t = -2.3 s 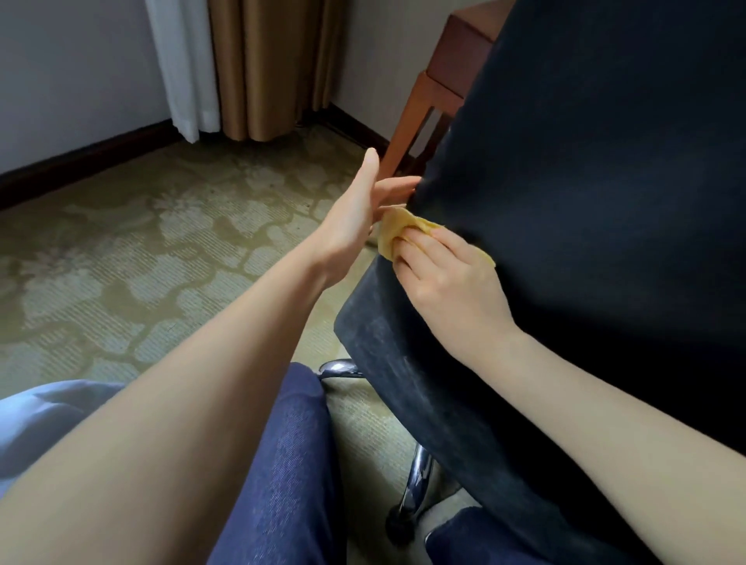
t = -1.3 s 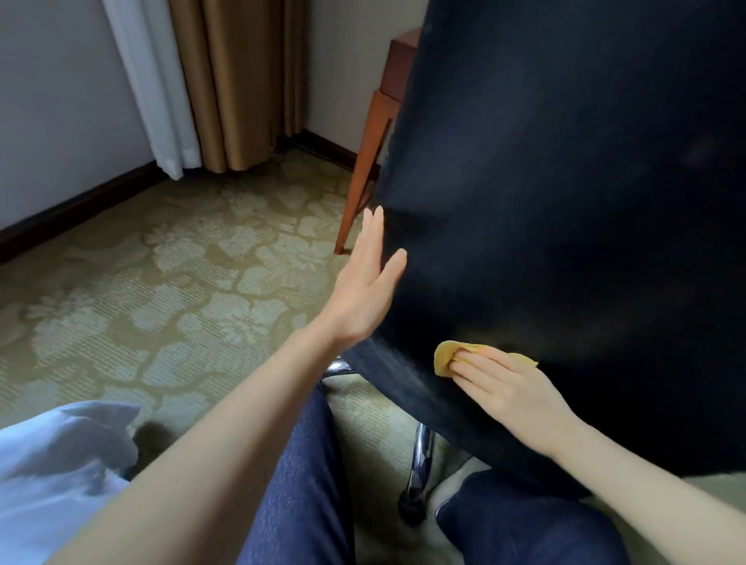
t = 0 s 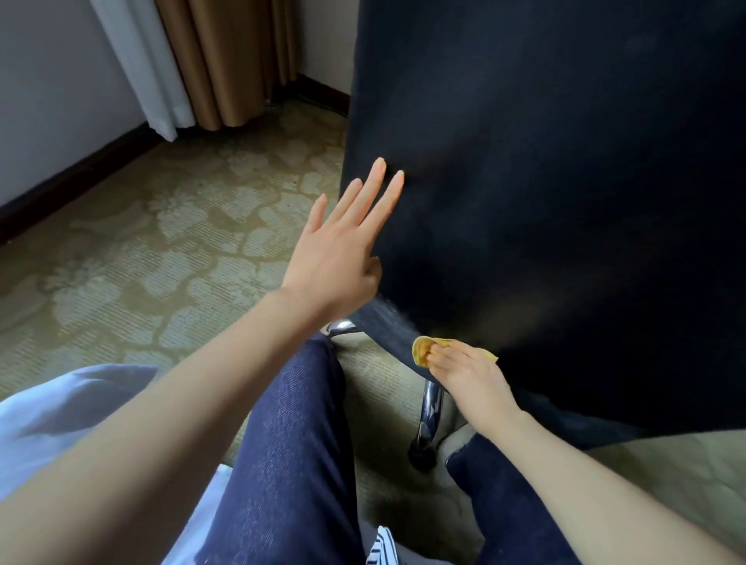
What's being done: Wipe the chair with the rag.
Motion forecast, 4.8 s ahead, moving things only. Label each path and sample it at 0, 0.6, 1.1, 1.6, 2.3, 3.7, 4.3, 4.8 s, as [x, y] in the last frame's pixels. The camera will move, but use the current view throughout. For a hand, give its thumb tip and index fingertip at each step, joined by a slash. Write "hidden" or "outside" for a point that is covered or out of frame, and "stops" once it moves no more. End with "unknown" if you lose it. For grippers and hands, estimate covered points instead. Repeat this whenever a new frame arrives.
yellow rag: [441, 350] [462, 388] [436, 394] [437, 384] [447, 355] [466, 327] [367, 259] [401, 325]
black office chair: [536, 215] [682, 300] [682, 300] [682, 300] [682, 300] [478, 216] [424, 227] [421, 241]
left hand: [370, 261]/[397, 175] [502, 404]/[485, 374] [447, 421]/[421, 368] [427, 402]/[430, 364] [398, 379]/[398, 353] [317, 269]/[336, 202] [289, 251]/[335, 201] [298, 259]/[333, 209]
right hand: [437, 365]/[418, 347] [468, 362]/[461, 317] [458, 382]/[417, 361] [448, 367]/[457, 349] [437, 353]/[451, 329] [490, 359]/[477, 358] [375, 304]/[368, 295] [394, 350]/[387, 352]

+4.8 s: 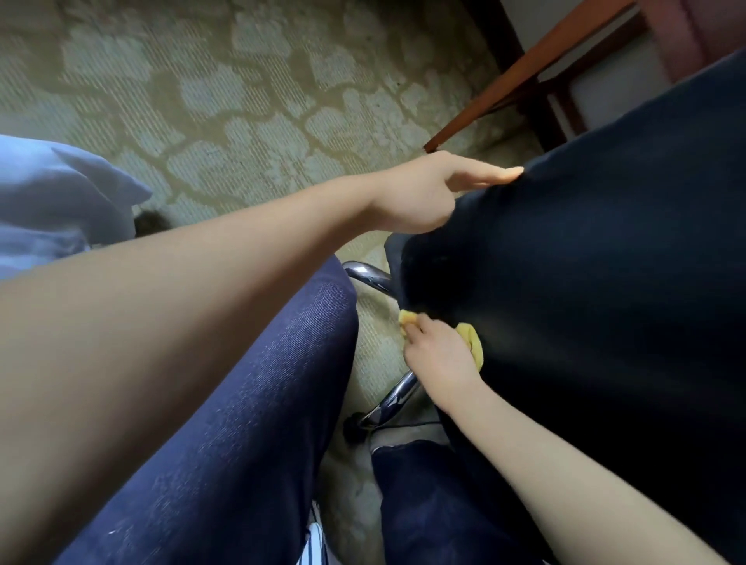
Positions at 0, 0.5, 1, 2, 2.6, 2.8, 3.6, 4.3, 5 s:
yellow rag: [449, 334] [571, 325] [490, 193] [500, 368] [520, 295] [476, 310] [606, 471] [454, 394] [663, 516]
black office chair: [583, 291] [674, 312] [587, 288] [634, 303] [620, 299] [593, 295] [703, 368] [612, 352] [712, 398]
left hand: [419, 207]/[499, 172] [405, 234]/[471, 186] [339, 216]/[397, 176] [437, 268]/[486, 194] [459, 261]/[523, 186] [460, 253]/[526, 177] [469, 353]/[548, 280] [457, 352]/[545, 284] [453, 379]/[552, 318]
right hand: [424, 355]/[414, 349] [576, 330]/[543, 344] [449, 174]/[440, 178] [501, 368]/[462, 350] [469, 275]/[468, 276] [435, 318]/[421, 316] [587, 472]/[561, 460] [431, 417]/[426, 408] [649, 518]/[613, 496]

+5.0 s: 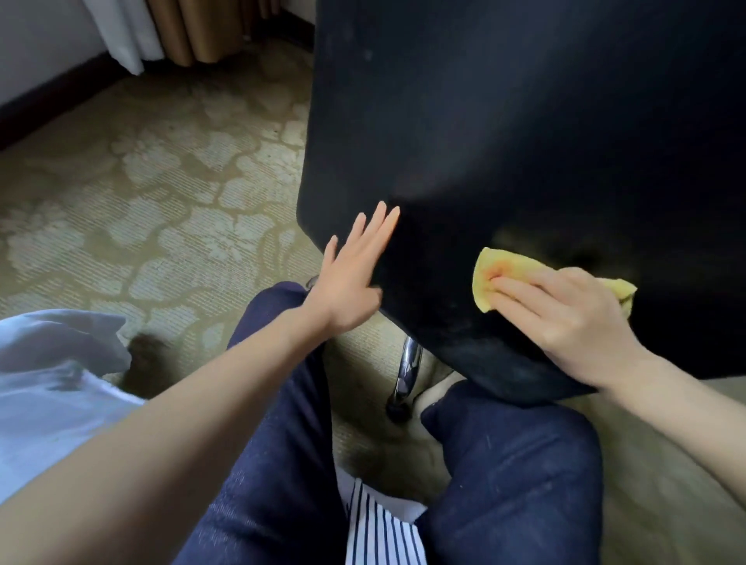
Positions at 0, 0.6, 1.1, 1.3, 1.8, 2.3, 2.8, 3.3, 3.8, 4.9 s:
yellow rag: [530, 280] [471, 282] [452, 336] [502, 348] [597, 305] [477, 334] [470, 353] [618, 373] [491, 363] [576, 393]
black office chair: [525, 186] [504, 202] [481, 219] [510, 212] [565, 224] [523, 228] [534, 223] [586, 227] [559, 224] [628, 220]
left hand: [363, 289]/[393, 205] [394, 311]/[395, 240] [386, 313]/[394, 241] [368, 311]/[389, 243] [400, 318]/[473, 274] [434, 315]/[474, 270] [428, 316]/[469, 264] [423, 324]/[474, 270] [433, 324]/[473, 269] [447, 341]/[509, 301]
right hand: [519, 286]/[502, 291] [448, 290]/[451, 305] [457, 366]/[447, 363] [503, 381]/[496, 373] [572, 309]/[559, 320] [439, 365]/[434, 354] [455, 377]/[448, 367] [596, 373]/[580, 369] [470, 384]/[464, 378] [592, 378]/[617, 373]

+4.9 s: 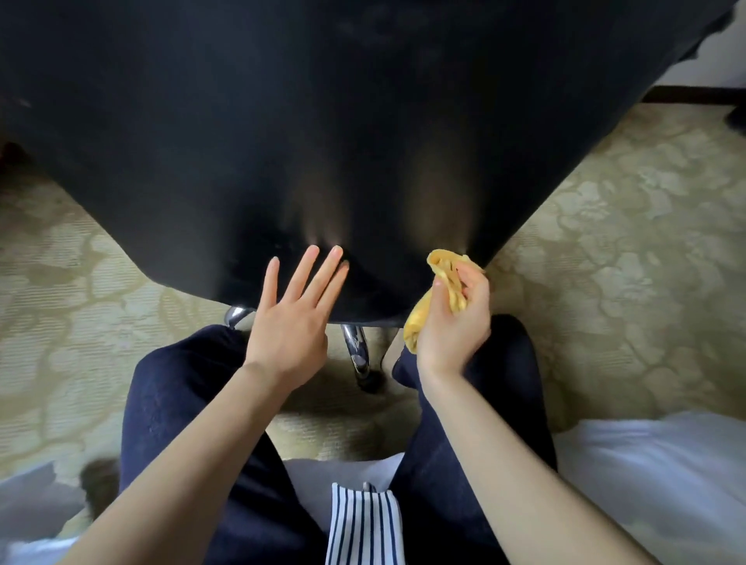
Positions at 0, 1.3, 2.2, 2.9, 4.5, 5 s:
yellow rag: [437, 297] [260, 156] [442, 279] [313, 280] [322, 330] [443, 302]
black office chair: [350, 140] [287, 146] [295, 208] [269, 215] [252, 219] [287, 184]
left hand: [316, 316]/[341, 253] [286, 367]/[266, 303] [279, 307]/[227, 244] [225, 291]/[183, 221] [237, 307]/[213, 230] [247, 302]/[209, 232]
right hand: [442, 278]/[459, 262] [247, 149]/[249, 183] [433, 295]/[438, 300] [300, 316]/[298, 316] [305, 355]/[304, 357] [454, 345]/[443, 345]

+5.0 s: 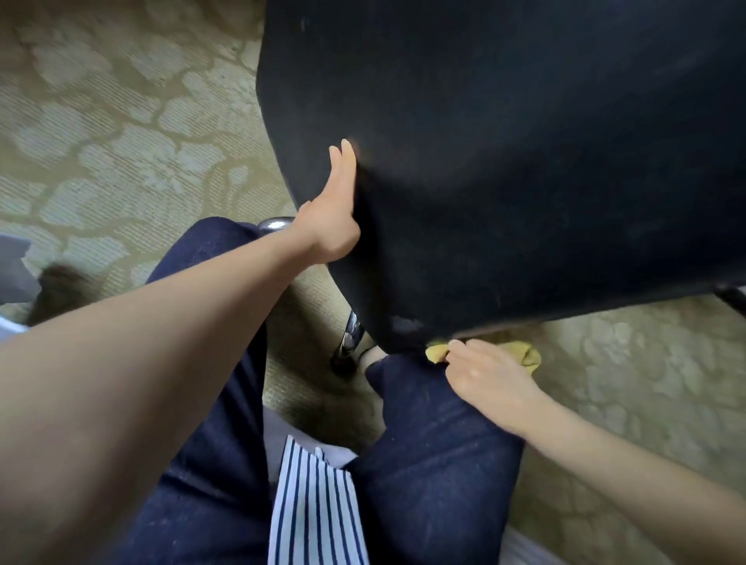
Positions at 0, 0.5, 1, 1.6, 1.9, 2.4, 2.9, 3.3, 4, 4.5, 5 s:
yellow rag: [495, 353] [497, 291] [413, 331] [474, 302] [632, 171] hidden [567, 119] hidden hidden hidden hidden
black office chair: [490, 157] [499, 152] [476, 170] [563, 92] outside hidden hidden hidden hidden hidden hidden
left hand: [330, 231]/[341, 145] [346, 256]/[352, 171] [351, 255]/[360, 183] [334, 249]/[362, 165] [320, 229]/[369, 114] [275, 93]/outside unknown
right hand: [477, 397]/[472, 391] [468, 314]/[473, 337] [393, 358]/[392, 358] [466, 360]/[464, 357] [631, 183]/[595, 232] unknown

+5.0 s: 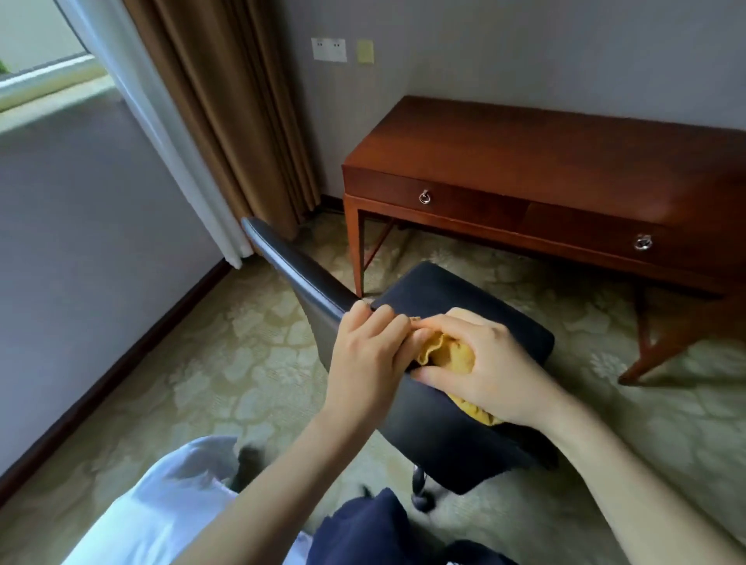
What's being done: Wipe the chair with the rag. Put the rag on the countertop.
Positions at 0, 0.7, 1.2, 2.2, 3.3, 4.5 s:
yellow rag: [455, 367] [607, 367] outside outside outside hidden
black office chair: [425, 379] [470, 333] outside hidden hidden hidden
left hand: [417, 317]/[399, 344] [558, 345]/[532, 364] outside outside outside unknown
right hand: [408, 369]/[401, 331] [563, 382]/[548, 328] outside outside outside unknown

